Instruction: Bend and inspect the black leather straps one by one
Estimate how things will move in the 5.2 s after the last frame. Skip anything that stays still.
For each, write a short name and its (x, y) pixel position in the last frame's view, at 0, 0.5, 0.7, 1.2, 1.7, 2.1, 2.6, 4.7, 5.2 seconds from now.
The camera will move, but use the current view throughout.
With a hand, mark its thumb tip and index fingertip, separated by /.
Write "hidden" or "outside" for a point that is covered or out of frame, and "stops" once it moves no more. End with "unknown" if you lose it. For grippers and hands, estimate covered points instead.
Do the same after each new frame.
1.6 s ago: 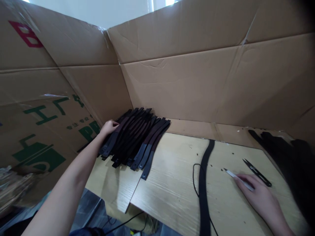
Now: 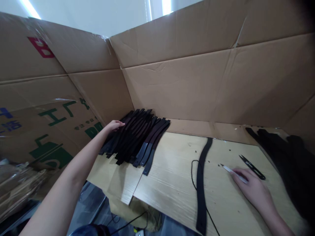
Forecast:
left hand: (126, 124)/(123, 125) (124, 125)/(122, 124) (118, 123)/(117, 122) (119, 124)/(117, 123) (124, 127)/(123, 128) (123, 125)/(123, 126) (125, 126)/(121, 128) (125, 125)/(125, 124) (124, 126)/(125, 127)

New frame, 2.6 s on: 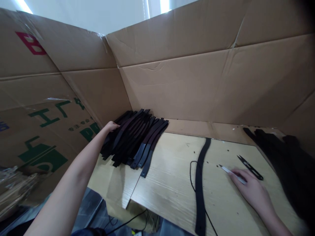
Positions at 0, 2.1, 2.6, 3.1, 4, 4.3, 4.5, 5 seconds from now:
thin black cord: (194, 190) (194, 190) (194, 190) (194, 190) (194, 190) (194, 190) (204, 208) (204, 210)
white pen-like tool: (233, 175) (233, 174) (233, 174) (234, 173) (234, 175) (244, 181) stops
right hand: (231, 174)/(231, 173) (231, 173)/(231, 173) (231, 173)/(230, 172) (232, 172)/(230, 171) (231, 174)/(227, 170) (222, 180)/(217, 179) (218, 180)/(213, 177) (212, 170)/(206, 166)

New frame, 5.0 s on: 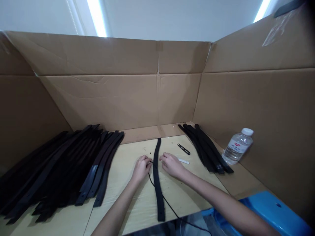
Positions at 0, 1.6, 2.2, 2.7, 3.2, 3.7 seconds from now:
curved black strap: (156, 176) (142, 152) (179, 154) (183, 175) (177, 178) (175, 177)
thin black cord: (165, 200) hidden (155, 198) (170, 210) (174, 210) (176, 210)
right hand: (164, 163)/(160, 161) (152, 147)/(143, 145) (171, 142)/(165, 144) (173, 166)/(169, 172) (172, 174)/(169, 181) (170, 175)/(170, 182)

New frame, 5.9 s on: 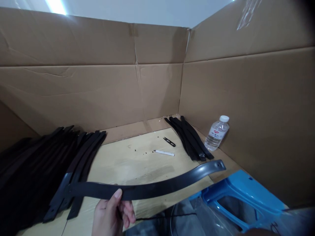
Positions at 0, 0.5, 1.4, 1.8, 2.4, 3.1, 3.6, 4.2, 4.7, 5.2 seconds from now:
curved black strap: (143, 191) (142, 193) (145, 185) (145, 180) (147, 177) (147, 181) (147, 180) (150, 173) (152, 172) (152, 187)
left hand: (123, 186)/(130, 212) (122, 187)/(131, 214) (133, 179)/(138, 195) (136, 174)/(142, 192) (137, 184)/(137, 192) (138, 181)/(134, 200) (138, 181)/(135, 200) (138, 186)/(143, 184) (141, 185)/(147, 183) (143, 191)/(148, 193)

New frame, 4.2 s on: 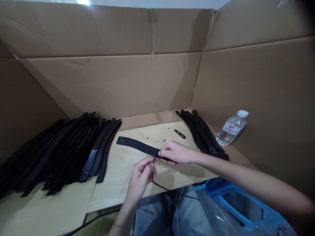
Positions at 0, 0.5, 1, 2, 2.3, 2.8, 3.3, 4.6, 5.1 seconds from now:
curved black strap: (164, 155) (165, 155) (166, 165) (171, 171) (171, 171) (169, 174) (171, 166) hidden hidden
thin black cord: (162, 187) (162, 188) (163, 188) (171, 187) (171, 187) (171, 189) (165, 187) (159, 184) (169, 177)
left hand: (152, 164)/(156, 163) (155, 163)/(160, 164) (157, 168)/(161, 171) (166, 178)/(163, 179) (162, 174)/(161, 179) (161, 177)/(161, 180) (165, 178)/(160, 195) (160, 170)/(151, 178) (166, 148)/(161, 155)
right hand: (160, 154)/(166, 163) (160, 152)/(167, 161) (164, 169)/(175, 172) (165, 171)/(178, 177) (164, 172)/(177, 178) (165, 174)/(176, 179) (163, 165)/(176, 171) unknown

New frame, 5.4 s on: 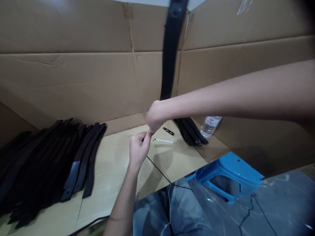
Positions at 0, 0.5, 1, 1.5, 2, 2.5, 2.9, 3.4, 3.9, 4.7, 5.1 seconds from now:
curved black strap: (166, 95) (154, 132) (150, 140) (151, 147) (151, 150) (158, 139) (160, 157) (174, 145) (162, 108) (151, 144) (152, 157)
thin black cord: (159, 170) (161, 174) (160, 175) (157, 176) (158, 179) (151, 181) (150, 182) (148, 178) (160, 177) (155, 179) (154, 181)
left hand: (151, 131)/(145, 145) (143, 140)/(140, 156) (139, 145)/(139, 161) (141, 153)/(135, 166) (140, 158)/(135, 171) (140, 159)/(144, 165) (137, 153)/(138, 160) (143, 159)/(146, 160) (151, 150)/(154, 158) (139, 154)/(142, 160) (141, 162)/(143, 166)
right hand: (140, 116)/(153, 122) (141, 136)/(152, 138) (141, 140)/(150, 145) (144, 148)/(154, 153) (140, 154)/(156, 155) (147, 141)/(160, 145) (151, 168)/(166, 162) (159, 153)/(171, 151) (132, 129)/(143, 129) (140, 146)/(151, 150) (144, 164)/(157, 164)

